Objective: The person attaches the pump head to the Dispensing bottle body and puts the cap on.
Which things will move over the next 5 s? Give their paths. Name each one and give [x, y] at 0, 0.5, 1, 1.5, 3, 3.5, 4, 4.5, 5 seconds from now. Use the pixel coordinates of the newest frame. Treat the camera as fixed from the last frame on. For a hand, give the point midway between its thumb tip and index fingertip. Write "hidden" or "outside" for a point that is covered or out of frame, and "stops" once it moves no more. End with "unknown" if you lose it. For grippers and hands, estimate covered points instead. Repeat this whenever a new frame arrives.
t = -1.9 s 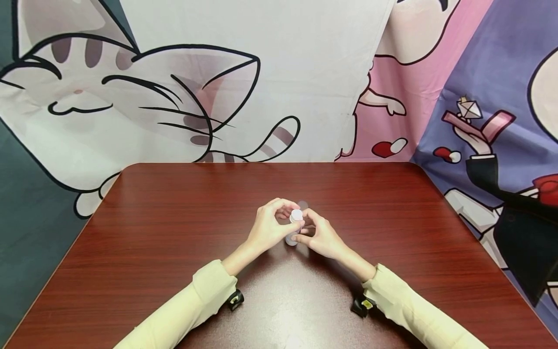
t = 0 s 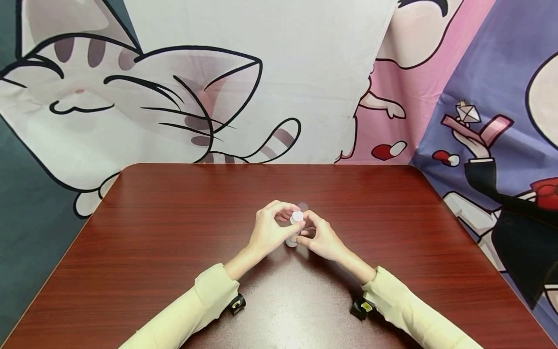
left hand: [301, 218] [300, 218] [302, 219] [301, 220] [300, 221] [299, 220] [299, 220] [299, 220] [294, 205]

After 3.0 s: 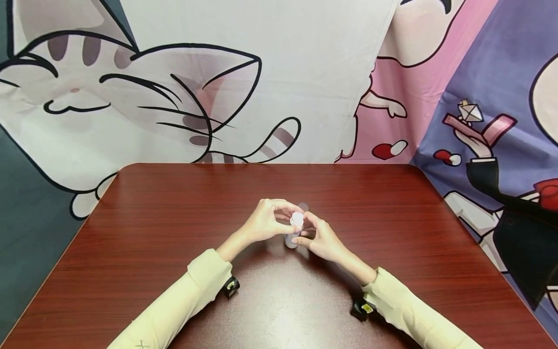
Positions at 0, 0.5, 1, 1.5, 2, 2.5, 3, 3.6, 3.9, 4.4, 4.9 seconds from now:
left hand: [300, 222] [299, 221] [300, 222] [300, 221] [294, 206] [292, 204] [295, 204] [299, 207] [302, 209] [303, 210] [299, 205]

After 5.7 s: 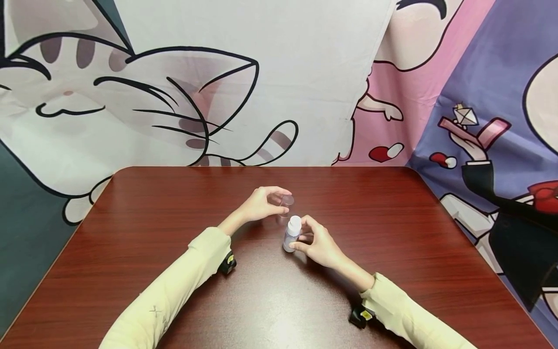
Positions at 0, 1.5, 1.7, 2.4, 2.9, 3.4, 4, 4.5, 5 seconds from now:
clear plastic cap: [285, 207] [290, 202] [290, 202] [289, 200] [292, 198] [293, 198] [296, 200] [296, 206] [297, 211]
left hand: [289, 203] [293, 197] [294, 197] [291, 193] [293, 192] [295, 192] [298, 196] [298, 202] [300, 208]

